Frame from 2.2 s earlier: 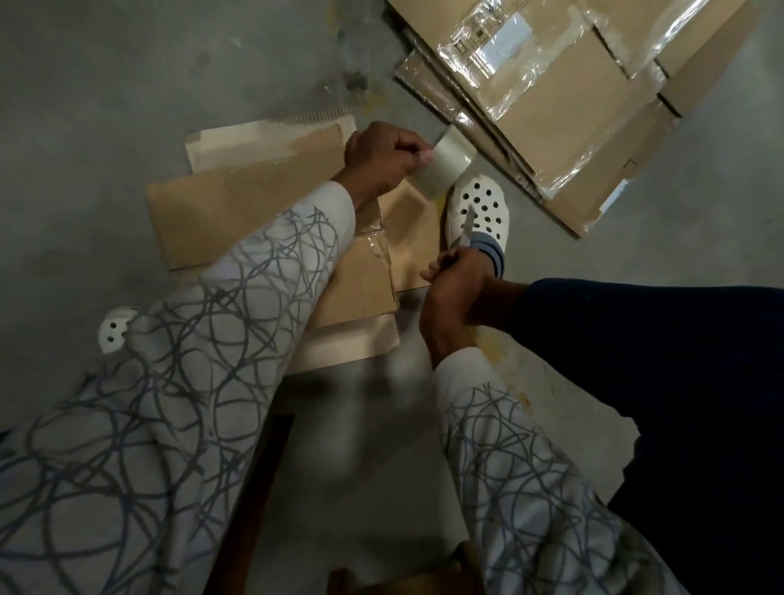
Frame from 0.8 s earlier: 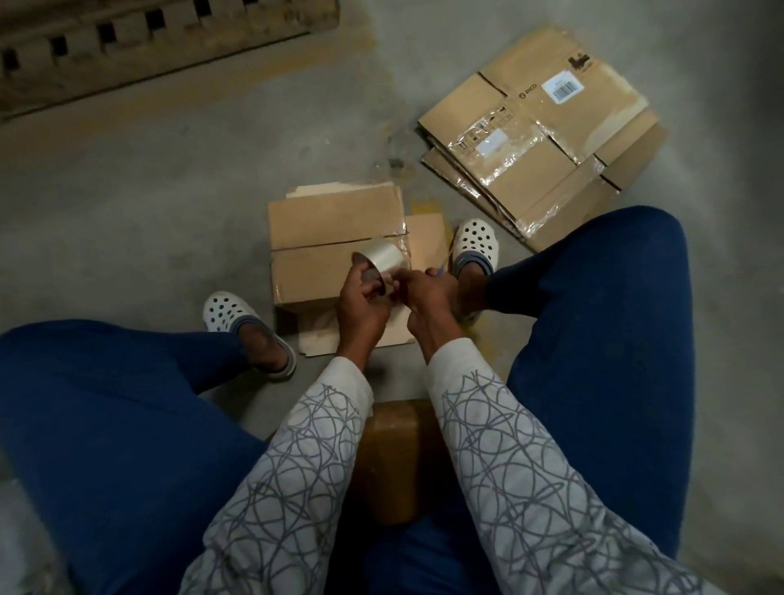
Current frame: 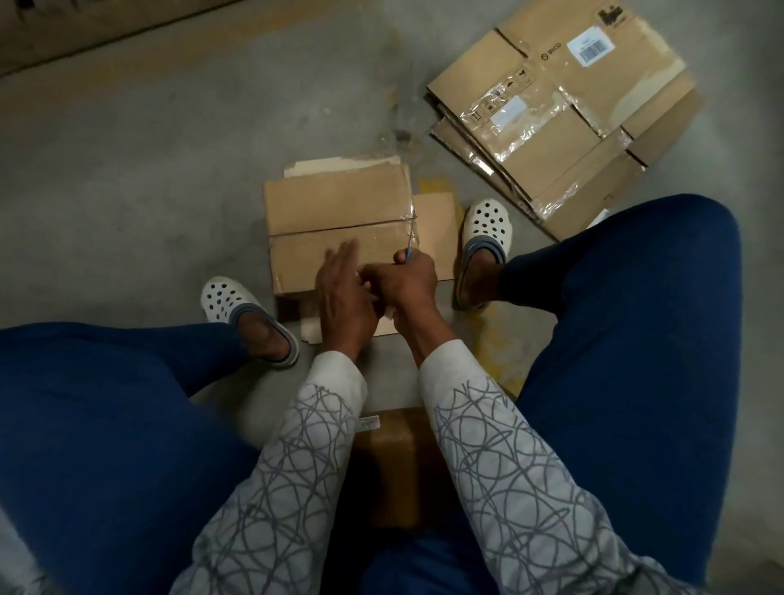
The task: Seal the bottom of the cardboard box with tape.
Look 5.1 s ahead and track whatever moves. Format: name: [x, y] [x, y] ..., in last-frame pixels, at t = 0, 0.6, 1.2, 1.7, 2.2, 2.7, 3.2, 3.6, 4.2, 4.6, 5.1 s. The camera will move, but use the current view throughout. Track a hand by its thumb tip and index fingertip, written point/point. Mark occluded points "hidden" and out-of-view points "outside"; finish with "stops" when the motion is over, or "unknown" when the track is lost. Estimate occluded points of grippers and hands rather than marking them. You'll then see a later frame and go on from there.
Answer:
roll of clear packing tape: [374, 262] [364, 264] [365, 233] [363, 246] [347, 243] [303, 245] [308, 255] [330, 284] [332, 294] [317, 302] [332, 300]
cutter blade with blue grip: [409, 243] [464, 223] [421, 207] [435, 209] [446, 231] [391, 255] [381, 250] [396, 248] stops
left hand: [374, 292]/[345, 244] [372, 244]/[364, 244] [367, 213]/[359, 213] [363, 228]/[355, 226] [348, 228]/[341, 227] [303, 225]/[290, 225] [320, 253]/[311, 244] [306, 309]/[290, 293] [283, 366]/[292, 345] [276, 343]/[279, 338] [279, 340]/[275, 316]
right hand: [364, 274]/[391, 265] [433, 240]/[459, 237] [387, 231]/[414, 217] [395, 233]/[421, 221] [412, 227]/[431, 240] [394, 251]/[406, 253] [362, 241]/[370, 250] [336, 267]/[332, 266] [343, 291]/[317, 254] [324, 307]/[304, 256] [340, 303]/[307, 258]

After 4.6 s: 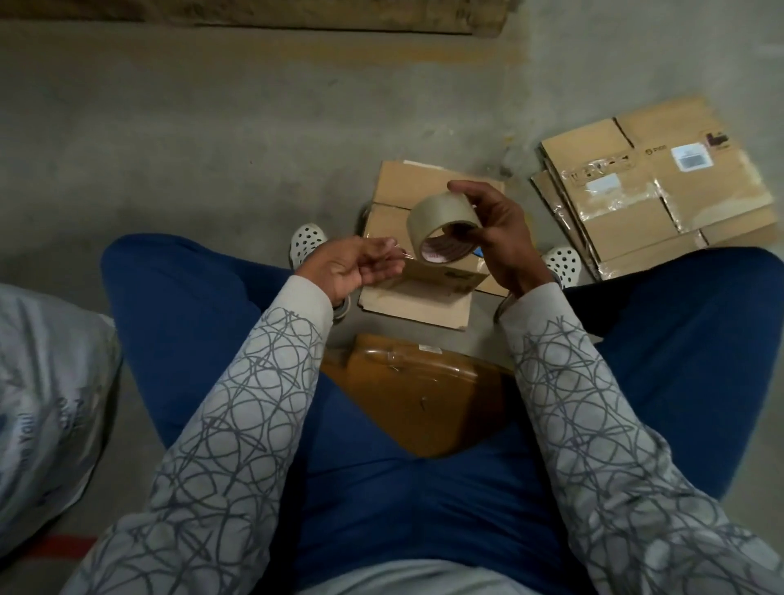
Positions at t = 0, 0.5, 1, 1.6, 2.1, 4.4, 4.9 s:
roll of clear packing tape: [443, 228] [454, 232] [443, 251] [403, 226] [385, 206] hidden hidden
left hand: [392, 253]/[395, 251] [399, 250]/[398, 234] [397, 246]/[387, 233] [365, 241]/[356, 235] [372, 215]/[360, 212] unknown
right hand: [447, 234]/[452, 190] [457, 239]/[454, 191] [437, 275]/[443, 237] [412, 207]/[419, 201] [381, 201]/[379, 209] unknown

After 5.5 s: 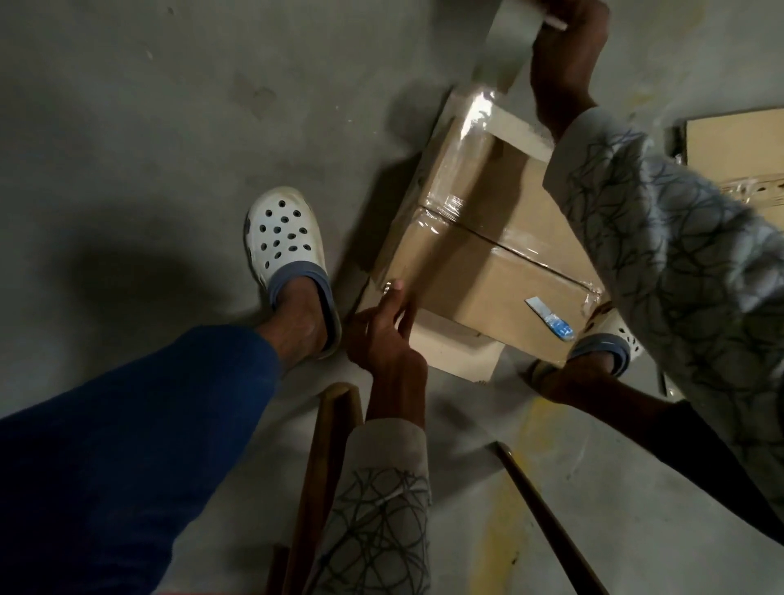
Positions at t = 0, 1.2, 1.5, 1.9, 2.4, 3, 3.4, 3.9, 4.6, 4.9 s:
roll of clear packing tape: [508, 44] [481, 79] [498, 47] [488, 58] [469, 98] [465, 94] [467, 85] [471, 86] [471, 87] [474, 80]
cutter blade with blue grip: [550, 318] [550, 318] [550, 318] [550, 318] [537, 324] [526, 325] [485, 132] [463, 126] [473, 124] [472, 128]
left hand: [403, 287]/[398, 297] [349, 321]/[355, 320] [440, 85]/[412, 72] [495, 84]/[486, 81] [473, 120]/[469, 113] [468, 111]/[461, 104] [469, 101]/[462, 101] [469, 99]/[460, 105] [468, 97]/[461, 100] [464, 107]/[461, 101]
right hand: [553, 41]/[543, 21] [501, 74]/[500, 52] [527, 52]/[528, 29] [522, 77]/[538, 40] [551, 328]/[570, 314] [529, 341]/[539, 333] [506, 147]/[505, 136] [487, 133]/[480, 128] [507, 140]/[496, 129] [501, 145]/[494, 133]

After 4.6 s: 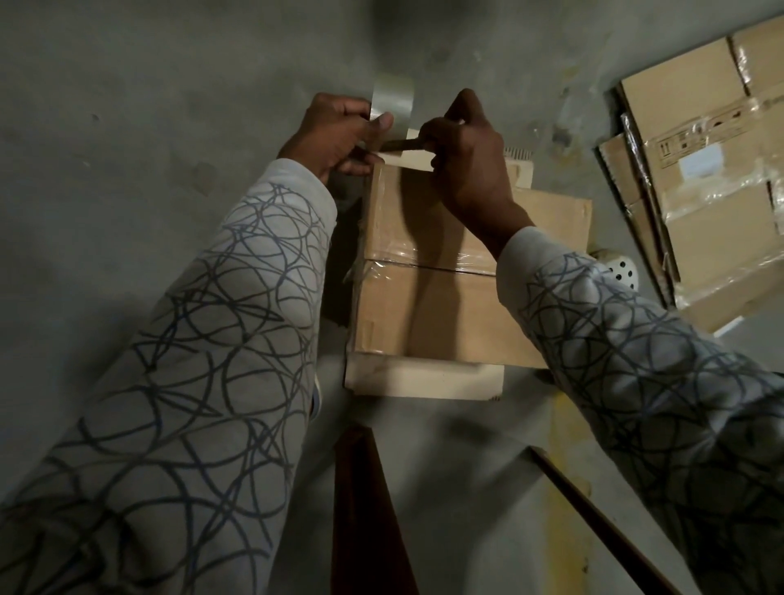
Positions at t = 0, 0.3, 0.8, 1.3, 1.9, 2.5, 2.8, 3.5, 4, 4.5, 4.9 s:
roll of clear packing tape: [392, 110] [394, 103] [396, 96] [395, 95] [393, 53] [366, 74] [343, 84] [356, 128] [347, 84] [499, 189] [629, 280]
cutter blade with blue grip: [405, 145] [406, 148] [402, 149] [403, 151] [430, 144] [449, 212] [457, 243] stops
left hand: [392, 121]/[387, 125] [391, 132]/[388, 126] [393, 118]/[385, 126] [391, 119]/[383, 123] [399, 82]/[390, 86] [367, 120]/[366, 100] [352, 129]/[350, 107] [368, 179]/[359, 154] [361, 129]/[354, 106] [517, 105]/[485, 105] [604, 301]/[625, 273]
right hand: [441, 152]/[427, 144] [437, 158]/[427, 149] [437, 160]/[426, 150] [438, 165]/[427, 155] [455, 163]/[455, 156] [397, 231]/[404, 201] [364, 199]/[368, 175] [347, 311]/[356, 292] [329, 360]/[326, 341] [499, 291]/[491, 315] [671, 265]/[605, 270]

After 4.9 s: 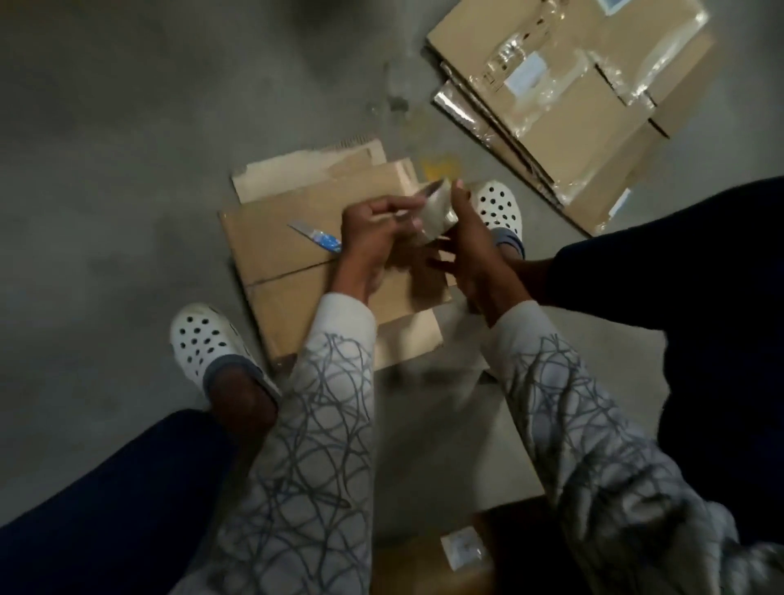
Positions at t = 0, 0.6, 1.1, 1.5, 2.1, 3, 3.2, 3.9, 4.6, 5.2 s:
roll of clear packing tape: [432, 211] [503, 258] [479, 230] [471, 173] [459, 179] [437, 177] [433, 177] [427, 178] [424, 90] [383, 110]
left hand: [418, 236]/[421, 208] [500, 313]/[490, 303] [479, 281]/[449, 277] [470, 312]/[448, 301] [483, 308]/[474, 300] [462, 297]/[439, 313] [458, 292]/[443, 311] [448, 290]/[439, 310] [448, 278]/[444, 299] [445, 284]/[445, 319]
right hand: [455, 187]/[423, 210] [503, 229]/[484, 241] [470, 195]/[472, 205] [463, 141]/[454, 144] [442, 144]/[446, 159] [425, 165]/[426, 174] [422, 163]/[423, 172] [409, 147]/[411, 162] [409, 69]/[423, 87] [366, 87]/[376, 108]

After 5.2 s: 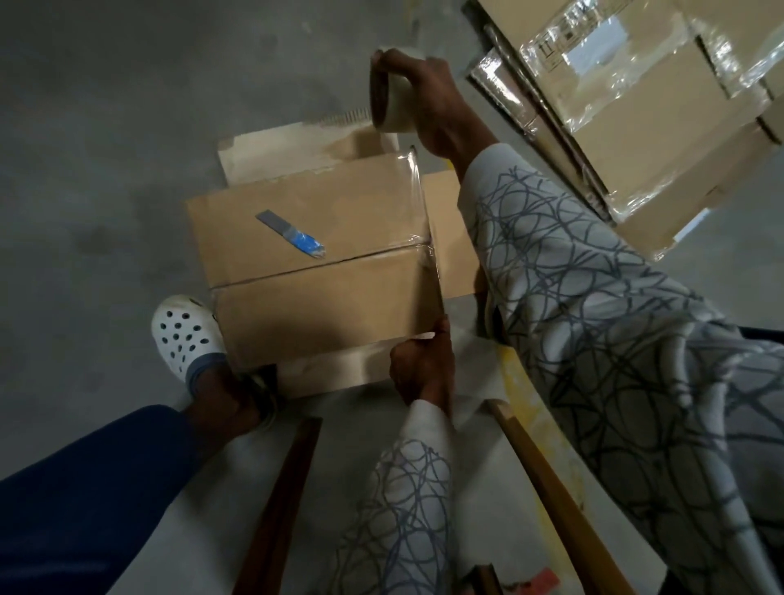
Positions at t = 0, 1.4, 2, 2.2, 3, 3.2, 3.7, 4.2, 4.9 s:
roll of clear packing tape: [394, 92] [361, 133] [361, 138] [365, 130] [367, 121] [365, 126] [369, 120] [328, 113] [335, 133]
cutter blade with blue grip: [290, 234] [290, 234] [302, 300] [334, 290] [401, 158] [397, 161] [395, 155] [439, 152] [441, 167]
left hand: [445, 314]/[443, 350] [375, 168]/[368, 163] [372, 170]/[369, 158] [374, 167]/[370, 157] [378, 159]/[370, 147] [378, 162]/[367, 148] [378, 159]/[367, 144] [343, 141]/[334, 132] [343, 154]/[339, 143]
right hand: [369, 63]/[390, 86] [422, 157]/[429, 178] [315, 308]/[326, 292] [354, 295]/[367, 283] [446, 153]/[429, 139] [434, 148]/[419, 140] [433, 149]/[416, 140] [477, 158]/[467, 153] [390, 188]/[422, 194]

